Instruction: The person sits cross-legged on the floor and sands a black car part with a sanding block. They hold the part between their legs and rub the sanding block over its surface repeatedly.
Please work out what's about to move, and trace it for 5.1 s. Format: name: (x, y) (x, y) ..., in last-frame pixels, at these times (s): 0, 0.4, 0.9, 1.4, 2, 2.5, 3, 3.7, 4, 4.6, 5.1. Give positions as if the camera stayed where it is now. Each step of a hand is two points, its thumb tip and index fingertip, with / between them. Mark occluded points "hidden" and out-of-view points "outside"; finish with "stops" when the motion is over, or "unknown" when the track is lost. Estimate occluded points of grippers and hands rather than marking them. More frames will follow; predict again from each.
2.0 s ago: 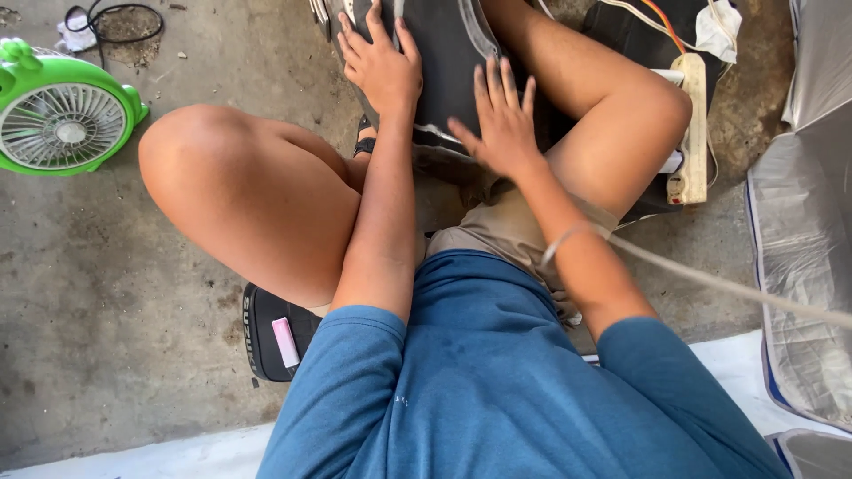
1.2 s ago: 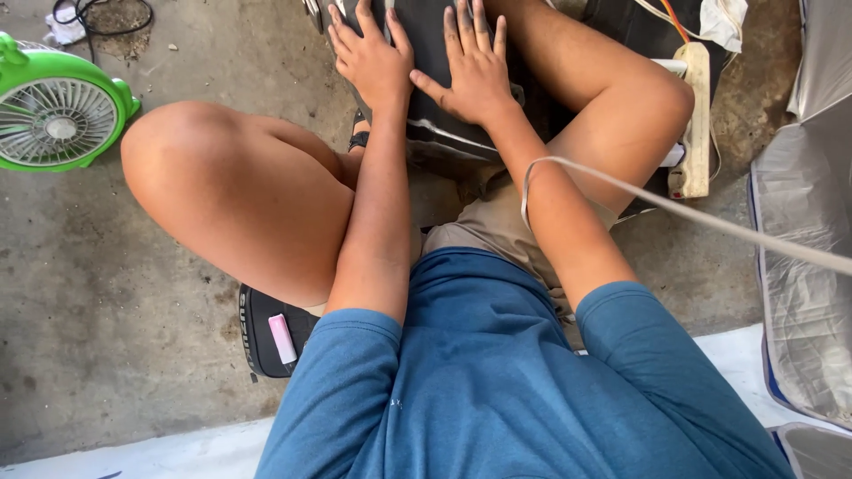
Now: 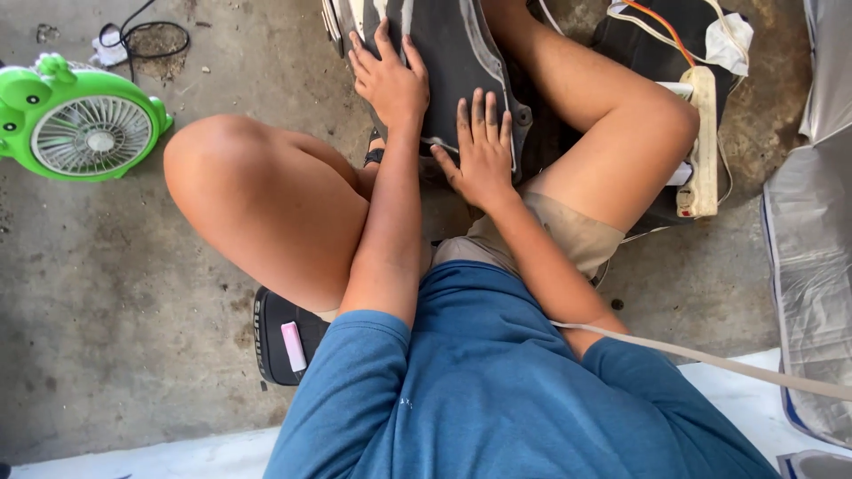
right hand: (435, 146)/(466, 98) (437, 130)/(471, 84) (444, 136)/(480, 90) (444, 134)/(482, 86) (443, 152)/(478, 102) (440, 157)/(476, 102) (437, 146)/(474, 88) (436, 148)/(472, 88) (436, 134)/(472, 70) (438, 142)/(470, 85) (437, 121)/(472, 63)

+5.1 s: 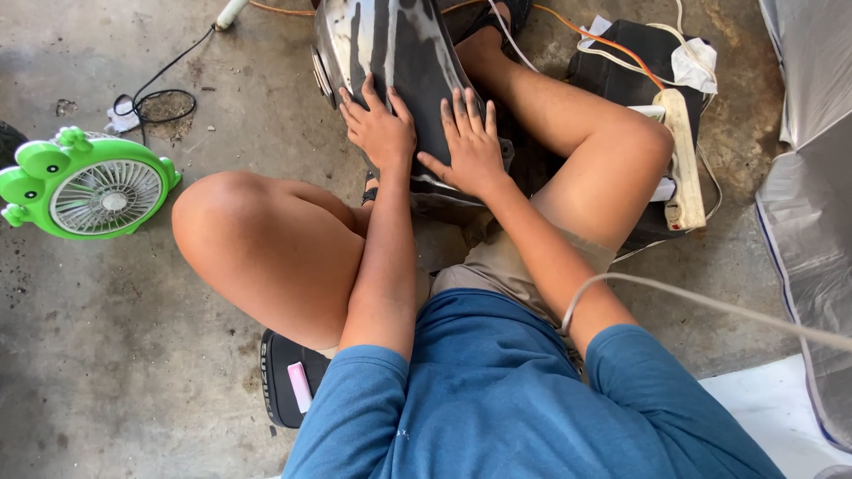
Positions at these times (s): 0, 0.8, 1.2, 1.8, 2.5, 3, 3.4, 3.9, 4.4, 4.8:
right hand: (423, 157)/(449, 102) (439, 191)/(460, 138) (430, 169)/(456, 114) (426, 151)/(449, 100) (430, 163)/(457, 110) (427, 146)/(454, 95) (435, 194)/(459, 139) (438, 206)/(462, 149) (424, 164)/(450, 109) (427, 168)/(451, 115)

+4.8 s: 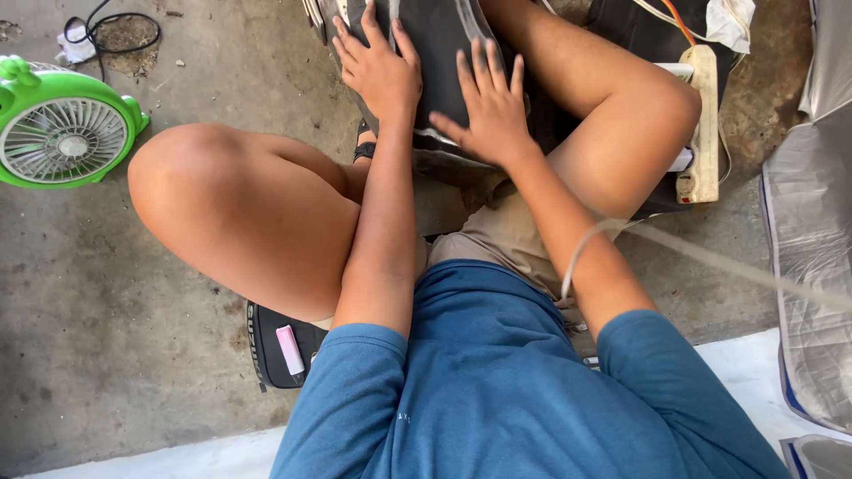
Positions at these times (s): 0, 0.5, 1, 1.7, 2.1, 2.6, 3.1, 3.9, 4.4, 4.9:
left hand: (397, 28)/(367, 6) (399, 30)/(370, 7) (399, 30)/(370, 9) (401, 29)/(371, 6) (400, 29)/(371, 6) (400, 33)/(371, 17) (399, 35)/(365, 19) (400, 48)/(381, 39) (400, 43)/(368, 28) (400, 47)/(375, 43)
right hand: (433, 119)/(464, 54) (451, 172)/(480, 107) (444, 130)/(477, 66) (446, 151)/(476, 88) (446, 80)/(478, 24) (454, 157)/(484, 100) (444, 158)/(474, 93) (449, 167)/(476, 106) (428, 82)/(458, 30) (433, 110)/(460, 51)

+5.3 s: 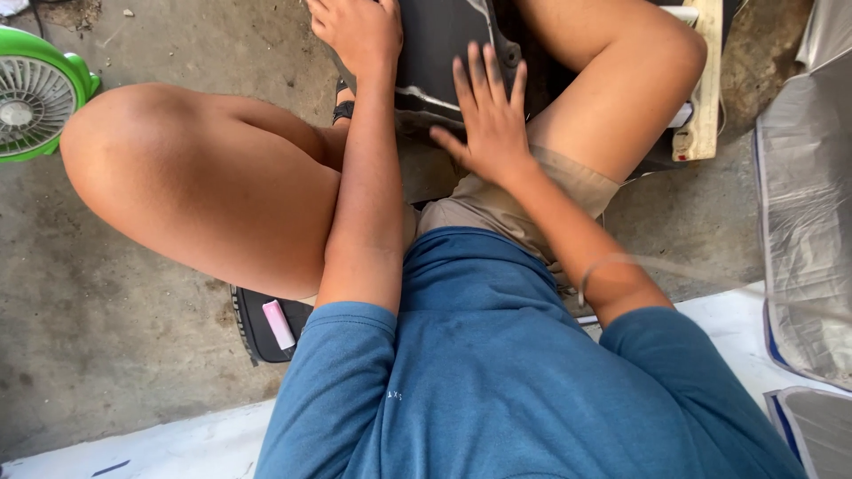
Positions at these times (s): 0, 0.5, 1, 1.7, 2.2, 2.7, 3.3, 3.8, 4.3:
right hand: (431, 130)/(459, 60) (403, 64)/outside (403, 42)/outside (404, 15)/outside (435, 93)/(460, 26) (431, 120)/(457, 49) (411, 103)/(438, 23) (408, 21)/outside (421, 46)/outside

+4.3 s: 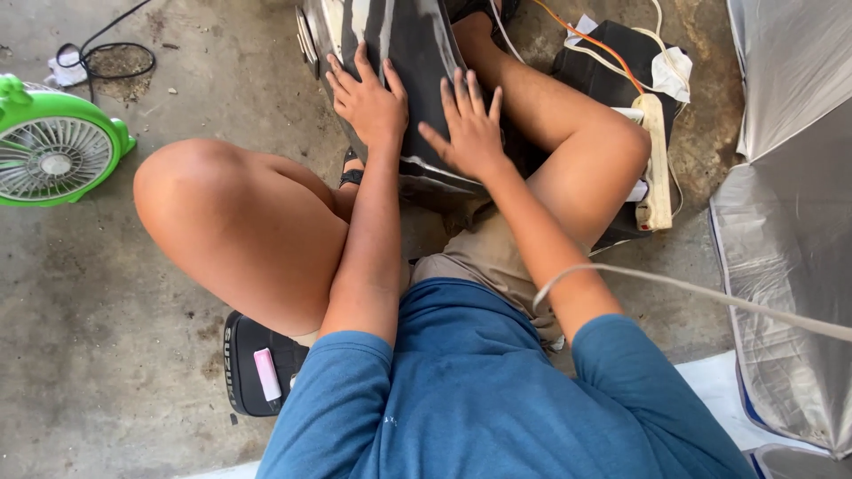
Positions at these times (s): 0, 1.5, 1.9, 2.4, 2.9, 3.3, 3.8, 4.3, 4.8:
reddish-brown sandpaper block: hidden hidden hidden hidden (515, 152) (521, 147) (556, 122) (472, 157) hidden
left hand: (387, 66)/(358, 45) (389, 71)/(361, 53) (388, 73)/(359, 57) stops
right hand: (423, 127)/(448, 80) (420, 117)/(447, 68) (423, 161)/(444, 111) (438, 207)/(455, 141) (531, 152)/(522, 116) (539, 147)/(535, 107) (562, 134)/(533, 125) (481, 159)/(481, 152) (417, 149)/(440, 91)

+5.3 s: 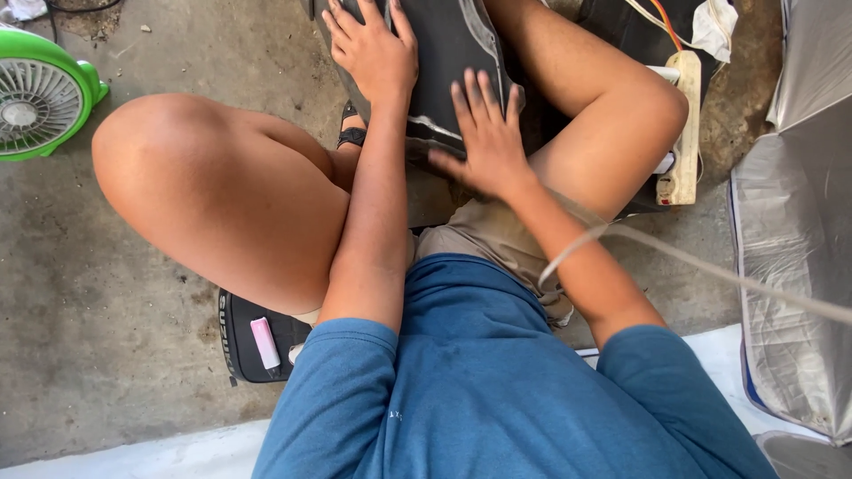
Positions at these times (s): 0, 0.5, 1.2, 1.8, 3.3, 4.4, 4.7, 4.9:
right hand: (431, 153)/(458, 85) (441, 167)/(468, 98) (424, 120)/(458, 52) (425, 103)/(464, 36) (451, 151)/(483, 92) (424, 104)/(457, 35) (440, 173)/(469, 105) (417, 91)/(448, 26)

